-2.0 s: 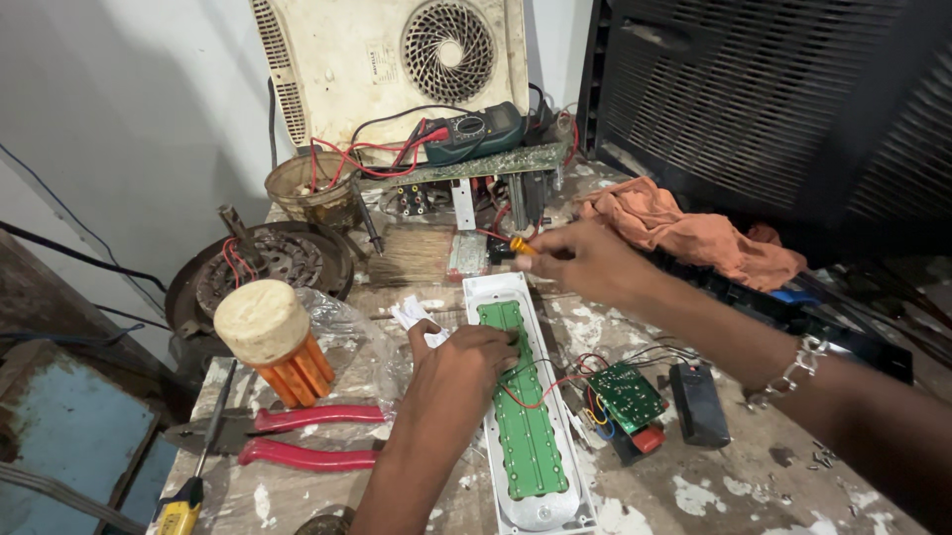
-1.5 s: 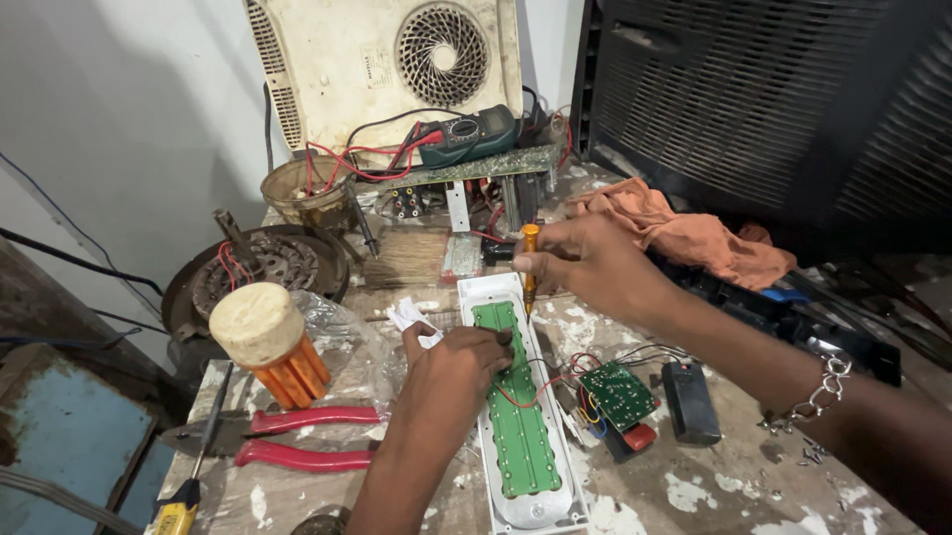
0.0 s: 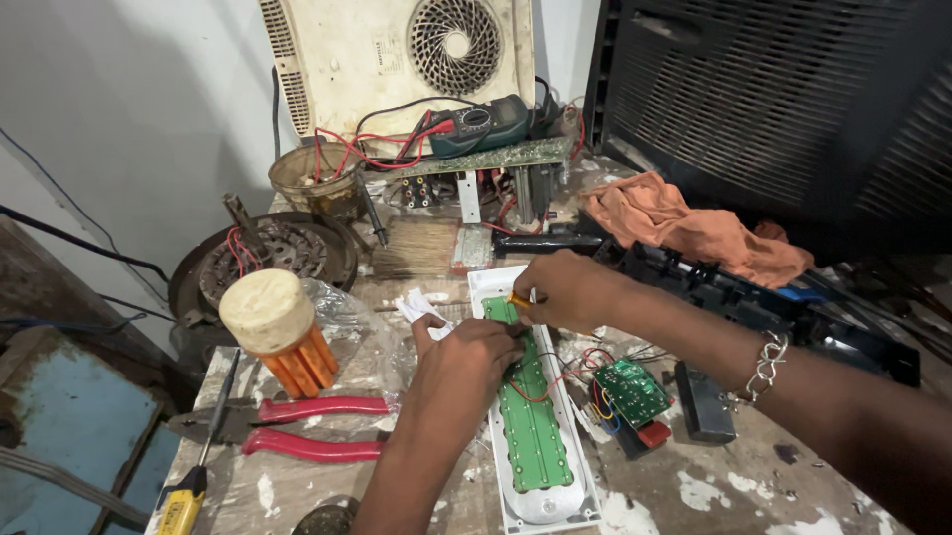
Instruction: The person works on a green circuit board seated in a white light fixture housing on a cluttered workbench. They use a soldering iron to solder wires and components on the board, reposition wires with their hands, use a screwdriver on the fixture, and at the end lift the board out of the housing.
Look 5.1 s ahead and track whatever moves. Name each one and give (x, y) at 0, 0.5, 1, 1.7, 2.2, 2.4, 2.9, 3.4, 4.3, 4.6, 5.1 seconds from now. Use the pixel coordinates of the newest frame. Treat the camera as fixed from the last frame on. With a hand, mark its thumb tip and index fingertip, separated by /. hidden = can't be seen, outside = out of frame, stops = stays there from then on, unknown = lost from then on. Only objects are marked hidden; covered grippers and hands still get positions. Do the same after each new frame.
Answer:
small orange screwdriver: (522, 303) (516, 304) (518, 304) (518, 300) (516, 313) (530, 281) (526, 285) (528, 288) (528, 287) (528, 285) (543, 219)
right hand: (527, 319)/(527, 307) (528, 317)/(523, 308) (530, 320)/(523, 302) (530, 318)/(518, 306) (522, 333)/(512, 311) (519, 301)/(517, 286) (508, 305)/(499, 288) (517, 303)/(513, 291) (524, 301)/(518, 289) (518, 296)/(512, 282) (537, 212)/(540, 221)

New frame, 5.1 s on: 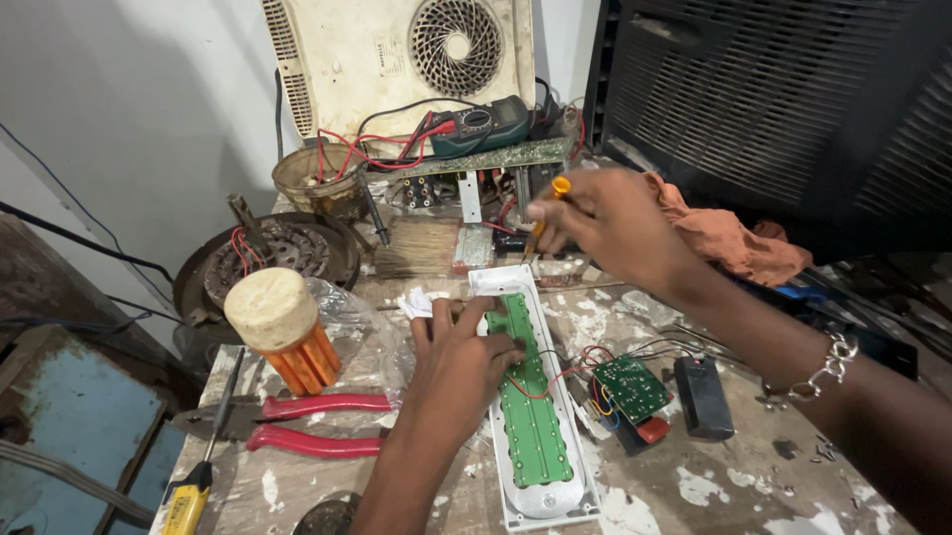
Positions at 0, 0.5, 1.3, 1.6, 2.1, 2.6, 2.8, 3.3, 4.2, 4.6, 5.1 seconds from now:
small orange screwdriver: (543, 218) (547, 265) (542, 265) (556, 252) (538, 271) (561, 221) (555, 240) (548, 259) (547, 258) (552, 256) (544, 264)
left hand: (518, 362)/(515, 354) (519, 351)/(508, 338) (522, 350)/(507, 341) (521, 348)/(508, 337) (517, 350)/(503, 338) (519, 352)/(505, 339) (519, 352)/(507, 329) (517, 354)/(507, 336) (519, 352)/(506, 323) stops
right hand: (537, 211)/(541, 220) (540, 256)/(547, 264) (535, 256)/(543, 262) (543, 240)/(559, 247) (521, 280)/(534, 274) (550, 210)/(544, 219) (541, 241)/(546, 246) (537, 254)/(536, 257) (536, 254)/(536, 257) (541, 250)/(541, 256) (533, 258)/(534, 262)

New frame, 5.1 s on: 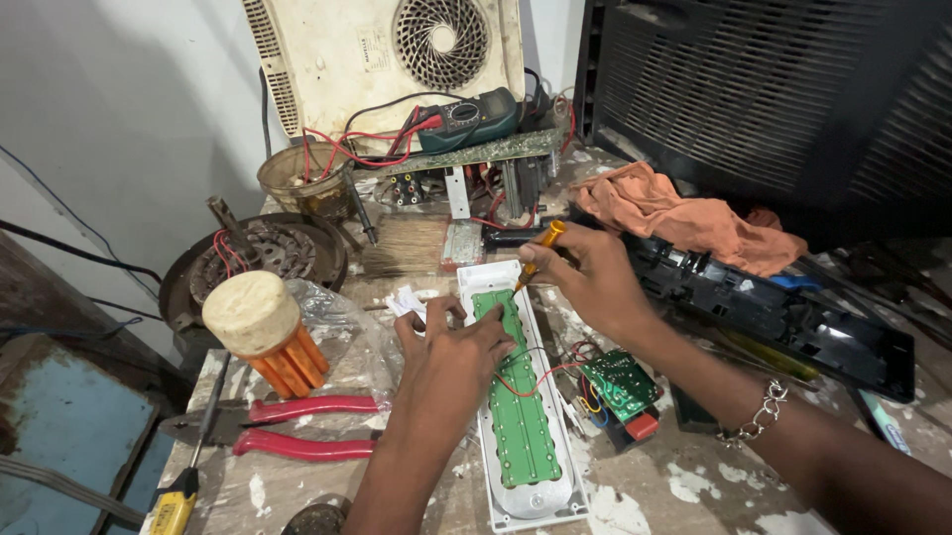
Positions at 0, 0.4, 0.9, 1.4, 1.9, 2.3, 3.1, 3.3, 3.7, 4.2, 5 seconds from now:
right hand: (525, 253)/(527, 257) (529, 254)/(531, 254) (526, 251)/(530, 254) (525, 254)/(527, 257) (524, 259)/(525, 254) (512, 281)/(514, 266) (517, 272)/(517, 259) stops

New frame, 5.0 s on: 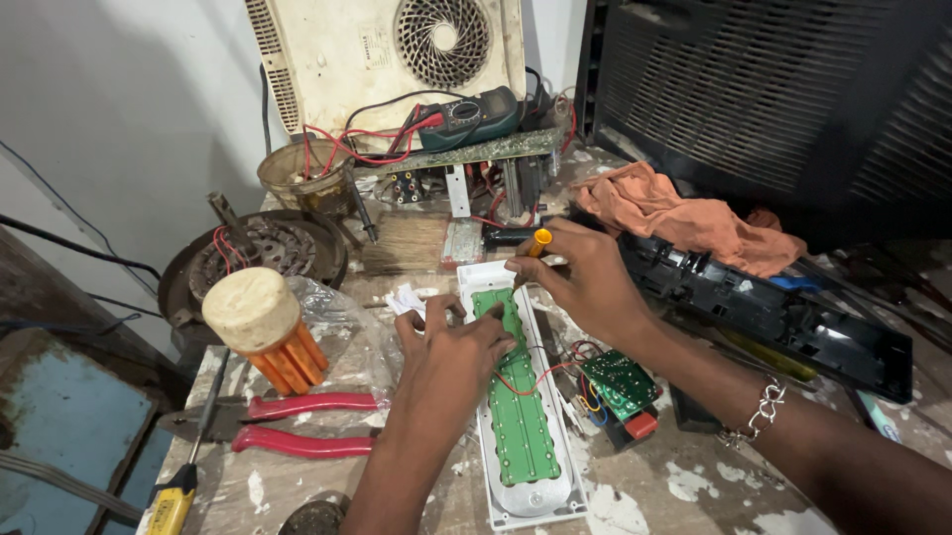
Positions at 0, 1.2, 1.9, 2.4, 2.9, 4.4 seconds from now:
small orange screwdriver: (534, 251) (515, 246) hidden hidden hidden hidden
left hand: (512, 348)/(499, 336) (506, 293)/(504, 282) (507, 293)/(511, 279) (502, 287)/(513, 273) (496, 291)/(507, 276) (506, 263)/(521, 263)

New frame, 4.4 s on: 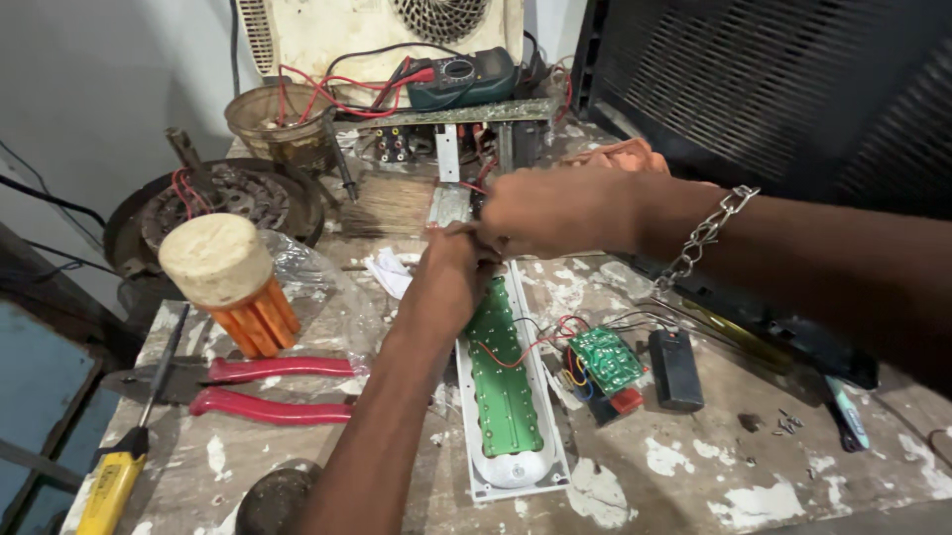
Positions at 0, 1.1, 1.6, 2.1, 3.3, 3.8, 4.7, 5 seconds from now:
left hand: (489, 237)/(504, 238) (487, 249)/(505, 263) (497, 265)/(498, 252) (497, 258)/(496, 245) (500, 265)/(492, 248) (493, 266)/(483, 254) (485, 266)/(474, 261) (487, 269)/(487, 258)
right hand: (510, 247)/(517, 240) (518, 245)/(537, 243) (489, 279)/(485, 232) (495, 252)/(516, 239) (494, 256)/(494, 225) (491, 243)/(490, 243) (495, 245)/(490, 241) (500, 239)/(508, 233)

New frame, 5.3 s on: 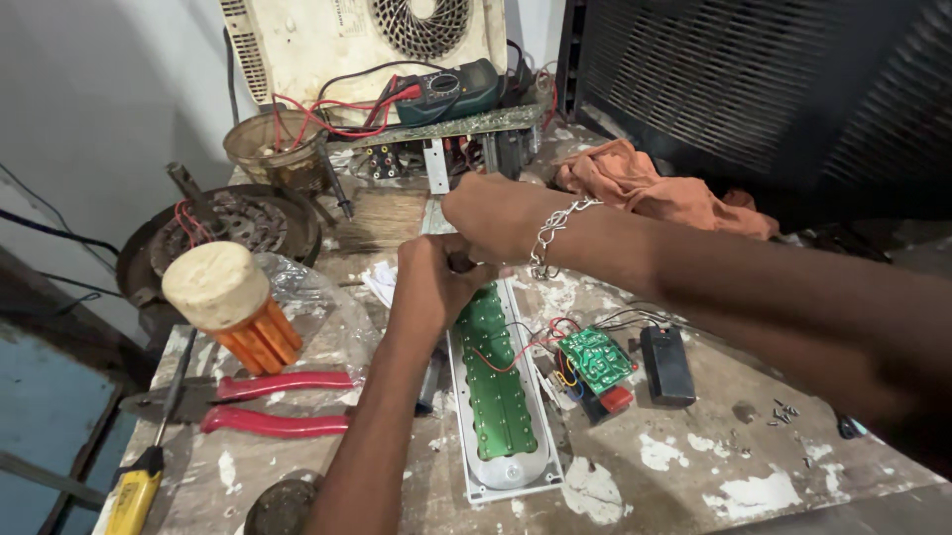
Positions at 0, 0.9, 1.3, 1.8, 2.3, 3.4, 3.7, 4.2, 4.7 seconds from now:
left hand: (491, 273)/(481, 261) (488, 267)/(486, 255) (486, 272)/(486, 258) (489, 272)/(487, 261) (487, 276)/(490, 265) (381, 198)/(397, 228) (387, 195)/(401, 226) (403, 206)/(409, 234) (411, 210)/(418, 239)
right hand: (474, 251)/(478, 233) (467, 258)/(485, 230) (485, 260)/(486, 242) (469, 256)/(491, 229) (498, 245)/(511, 228) (489, 278)/(488, 266) (492, 285)/(492, 278) (493, 280)/(492, 275) (502, 259)/(501, 261)

